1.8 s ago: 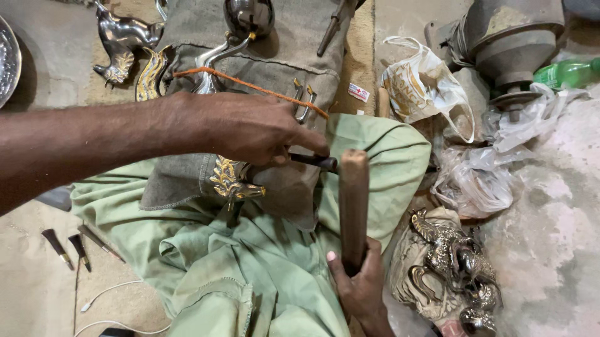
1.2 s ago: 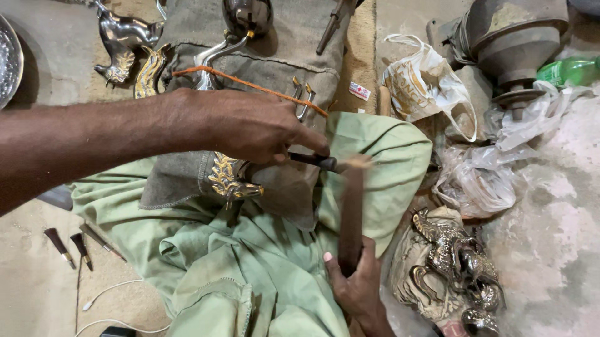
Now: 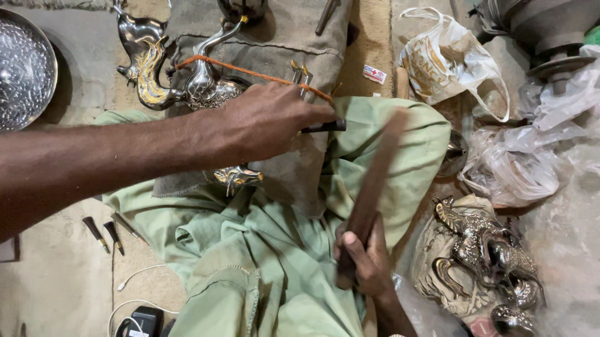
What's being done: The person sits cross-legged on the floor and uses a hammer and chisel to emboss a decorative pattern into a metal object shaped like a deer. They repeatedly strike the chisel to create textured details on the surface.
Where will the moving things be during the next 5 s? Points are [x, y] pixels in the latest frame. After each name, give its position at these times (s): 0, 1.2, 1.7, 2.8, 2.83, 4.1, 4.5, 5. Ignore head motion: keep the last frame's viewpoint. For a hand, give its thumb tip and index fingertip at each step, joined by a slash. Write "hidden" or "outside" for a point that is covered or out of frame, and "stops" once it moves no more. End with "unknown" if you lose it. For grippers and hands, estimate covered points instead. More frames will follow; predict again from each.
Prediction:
dark wooden mallet stick: [371, 198] [368, 201] [399, 206] [397, 162] [401, 158] [355, 92] [395, 70] [350, 87]
black-handled chisel: [317, 127] [309, 128] [309, 130] [304, 95] [303, 97] [301, 105] stops
left hand: [295, 137]/[335, 117] [293, 144]/[330, 117] [285, 135]/[330, 119] [292, 112]/[317, 72] [292, 115]/[316, 76] [283, 123]/[311, 81] stops
right hand: [351, 233]/[353, 220] [360, 242]/[366, 222] [353, 247]/[360, 230] [364, 216]/[390, 192] [364, 211]/[391, 188] [365, 137]/[388, 113] [363, 131]/[379, 106] [366, 130]/[384, 109]

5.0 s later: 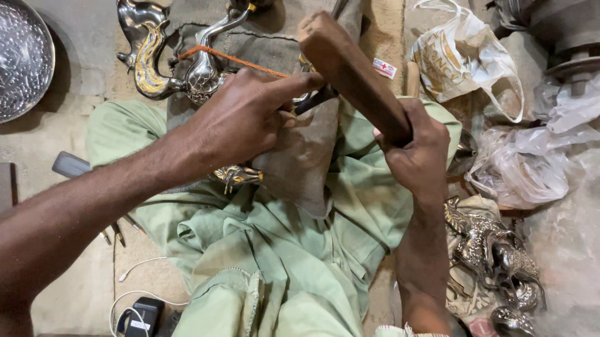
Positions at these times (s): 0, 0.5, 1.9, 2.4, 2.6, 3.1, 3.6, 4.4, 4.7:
dark wooden mallet stick: [359, 82] [417, 73] [425, 118] [371, 177] [376, 175] [419, 153] [345, 137] [384, 98] [341, 122]
black-handled chisel: [308, 102] [311, 103] [148, 1] [100, 77] [104, 72] [246, 68] [261, 78] stops
left hand: [287, 120]/[320, 77] [293, 118]/[327, 78] [159, 24]/outside [123, 79]/[75, 59] [130, 78]/[84, 49] [236, 96]/[245, 42] [238, 92]/[270, 60] [240, 90]/[271, 56] [239, 90]/[270, 55]
right hand: [374, 128]/[394, 106] [371, 127]/[392, 113] [383, 171]/[402, 159] [372, 188]/[390, 166] [368, 190]/[384, 161] [382, 194]/[403, 163] [337, 194]/[352, 154] [349, 169]/[371, 136] [346, 177]/[367, 138]

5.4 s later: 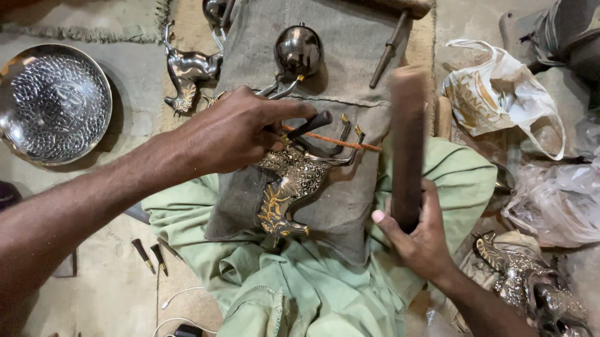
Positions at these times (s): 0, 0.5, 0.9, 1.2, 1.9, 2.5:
dark wooden mallet stick: [408, 152] [407, 157] [396, 179] [387, 210] [389, 224] [450, 190]
black-handled chisel: [304, 128] [306, 129] [302, 104] [315, 145] [321, 141] [320, 136]
left hand: [282, 141]/[314, 110] [275, 139]/[313, 113] [284, 134]/[312, 92] [291, 151]/[329, 135] [295, 144]/[333, 132] [291, 147]/[330, 124]
right hand: [380, 209]/[405, 175] [373, 219]/[395, 189] [374, 242]/[398, 199] [367, 255]/[380, 223] [374, 265]/[373, 245] [404, 248]/[409, 222]

